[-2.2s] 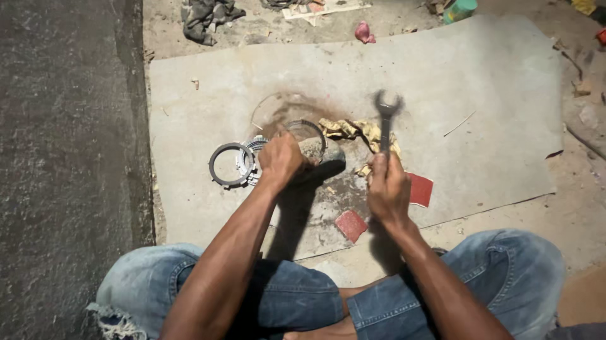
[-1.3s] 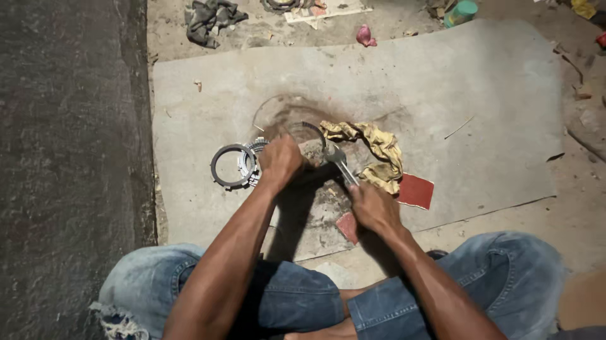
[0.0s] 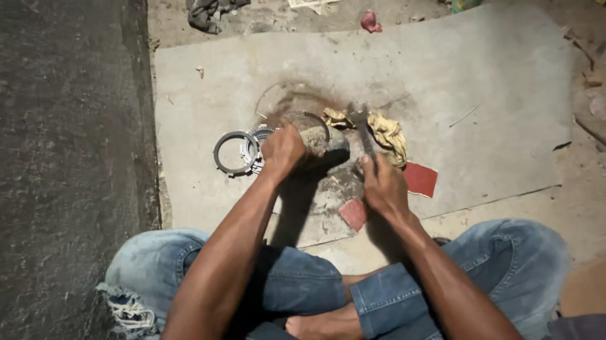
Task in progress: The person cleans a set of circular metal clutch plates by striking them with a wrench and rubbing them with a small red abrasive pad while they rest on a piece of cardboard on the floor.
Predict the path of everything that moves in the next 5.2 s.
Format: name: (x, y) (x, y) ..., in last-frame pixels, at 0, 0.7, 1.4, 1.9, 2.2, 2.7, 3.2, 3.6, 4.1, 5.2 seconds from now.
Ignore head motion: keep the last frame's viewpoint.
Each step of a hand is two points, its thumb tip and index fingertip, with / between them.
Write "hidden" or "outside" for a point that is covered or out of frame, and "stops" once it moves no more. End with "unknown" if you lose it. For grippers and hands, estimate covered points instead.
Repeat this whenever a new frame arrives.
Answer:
steel open-ended wrench: (366, 142) (354, 145) (349, 154) (359, 135) (350, 140) (347, 155) (353, 138) (346, 158) (353, 142) (349, 154)
left hand: (294, 135)/(291, 136) (300, 145)/(275, 118) (317, 153)/(274, 120) (315, 151)/(277, 130) (305, 147)/(274, 121) (314, 155)/(275, 127) (313, 158)/(274, 129) (302, 139)/(275, 121) (294, 141)/(274, 121) (311, 160)/(286, 121)
right hand: (367, 160)/(369, 163) (362, 156)/(367, 167) (357, 161)/(368, 169) (369, 147)/(374, 161) (364, 153)/(372, 170) (352, 161)/(369, 178) (361, 152)/(375, 170) (351, 166)/(366, 180) (363, 152)/(375, 172) (361, 164)/(363, 171)

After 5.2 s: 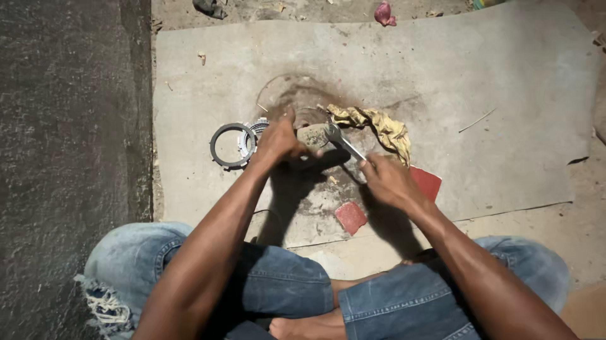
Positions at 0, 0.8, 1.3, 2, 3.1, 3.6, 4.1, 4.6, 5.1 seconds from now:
steel open-ended wrench: (352, 151) (356, 142) (393, 110) (355, 150) (359, 148) (375, 129) (347, 157) (368, 132) (344, 160)
left hand: (311, 155)/(287, 111) (318, 152)/(276, 103) (318, 152)/(279, 105) (294, 140)/(281, 106) (314, 152)/(279, 110) (316, 154)/(278, 108) (311, 142)/(279, 104) (313, 146)/(278, 108) (295, 135)/(280, 105)
right hand: (363, 163)/(366, 170) (372, 159)/(367, 167) (397, 134)/(385, 144) (366, 153)/(370, 169) (368, 154)/(369, 169) (376, 147)/(372, 158) (356, 169)/(364, 179) (373, 151)/(373, 158) (350, 168)/(356, 179)

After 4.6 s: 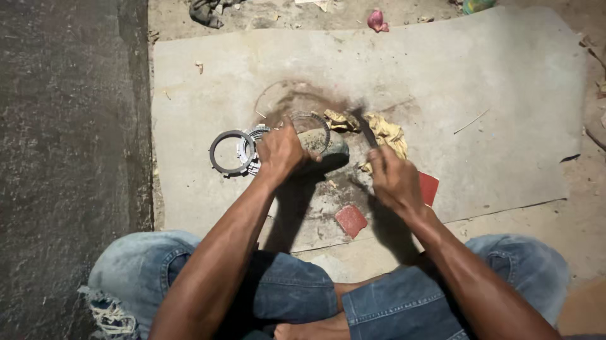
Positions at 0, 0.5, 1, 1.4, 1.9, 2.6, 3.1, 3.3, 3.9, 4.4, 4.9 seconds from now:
steel open-ended wrench: (369, 137) (346, 164) (366, 148) (370, 136) (387, 127) (382, 131) (349, 162) (390, 134) (366, 145) (348, 167) (355, 151)
left hand: (314, 152)/(279, 115) (296, 141)/(281, 112) (308, 148)/(279, 109) (320, 159)/(275, 116) (297, 144)/(281, 116) (317, 156)/(283, 120) (294, 136)/(281, 108) (292, 141)/(280, 115) (306, 145)/(281, 113) (300, 146)/(281, 118) (299, 145)/(282, 116)
right hand: (375, 155)/(374, 162) (352, 173)/(358, 183) (371, 162)/(373, 169) (381, 153)/(381, 163) (385, 153)/(377, 160) (382, 152)/(375, 161) (354, 173)/(362, 184) (385, 158)/(378, 168) (371, 159)/(369, 165) (357, 174)/(359, 185) (362, 165)/(364, 173)

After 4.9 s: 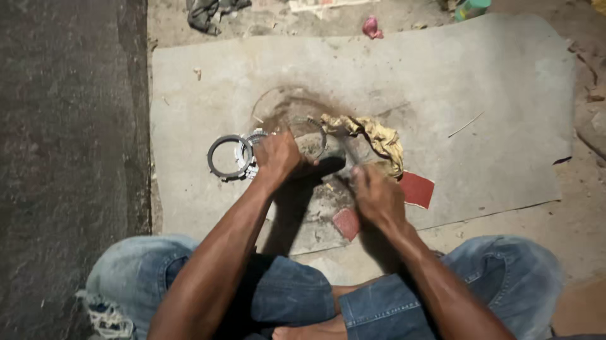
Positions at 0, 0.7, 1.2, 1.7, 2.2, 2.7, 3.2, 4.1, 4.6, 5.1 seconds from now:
steel open-ended wrench: (351, 155) (349, 168) (351, 159) (394, 128) (348, 168) (360, 152) (388, 137) (351, 154) (360, 150) (349, 159)
left hand: (297, 150)/(279, 121) (307, 162)/(279, 113) (298, 156)/(279, 112) (292, 142)/(281, 116) (293, 144)/(282, 120) (297, 143)/(278, 120) (303, 146)/(275, 117) (292, 142)/(276, 118) (313, 153)/(282, 128) (291, 139)/(278, 121)
right hand: (359, 169)/(361, 177) (350, 181)/(352, 180) (361, 172)/(358, 175) (386, 160)/(379, 162) (350, 176)/(351, 182) (366, 169)/(366, 172) (377, 163)/(371, 168) (360, 169)/(355, 178) (359, 167)/(356, 188) (355, 175)/(357, 188)

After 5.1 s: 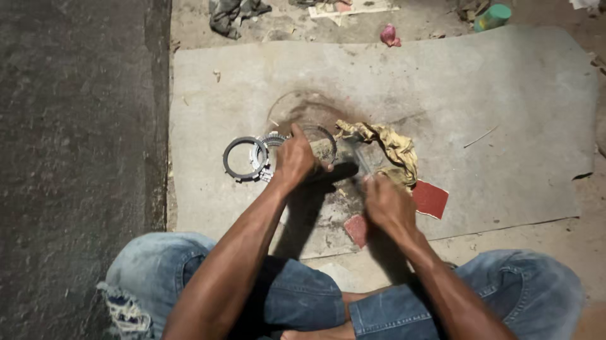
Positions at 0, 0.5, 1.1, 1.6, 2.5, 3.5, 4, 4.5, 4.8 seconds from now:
steel open-ended wrench: (364, 164) (375, 157) (385, 146) (354, 171) (374, 156) (359, 168) (361, 161) (353, 172) (354, 172)
left hand: (305, 143)/(293, 124) (317, 147)/(292, 127) (324, 154)/(294, 132) (312, 148)/(293, 129) (311, 145)/(293, 130) (317, 147)/(291, 125) (326, 162)/(289, 130) (323, 163)/(294, 133) (319, 146)/(295, 130)
right hand: (369, 180)/(370, 194) (374, 171)/(372, 178) (385, 169)/(381, 182) (360, 185)/(365, 205) (375, 173)/(371, 188) (365, 179)/(368, 195) (369, 173)/(372, 194) (355, 183)/(365, 201) (357, 184)/(366, 205)

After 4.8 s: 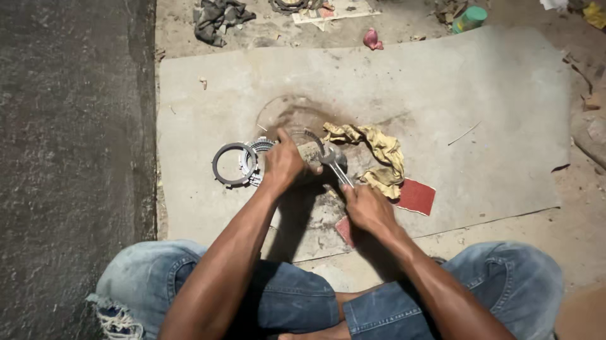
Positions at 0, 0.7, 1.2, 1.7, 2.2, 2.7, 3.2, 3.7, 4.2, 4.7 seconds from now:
steel open-ended wrench: (341, 175) (346, 172) (363, 161) (338, 177) (340, 178) (340, 176) (342, 177) (352, 164) (381, 146) (343, 174)
dark worn clutch plate ring: (301, 150) (300, 151) (301, 147) (300, 151) (305, 145) (312, 141) (311, 145) (304, 149) stops
left hand: (307, 151)/(282, 136) (306, 161)/(274, 132) (299, 163)/(281, 121) (302, 157)/(284, 118) (301, 162)/(279, 130) (302, 158)/(290, 120) (314, 167)/(296, 118) (288, 146)/(286, 130) (286, 146)/(284, 120) (298, 154)/(281, 122)
right hand: (345, 186)/(355, 207) (349, 182)/(360, 196) (361, 177)/(365, 181) (345, 193)/(347, 184) (345, 196)/(351, 186) (349, 191)/(349, 192) (350, 192)/(353, 198) (364, 181)/(363, 196) (378, 174)/(369, 184) (352, 190)/(359, 205)

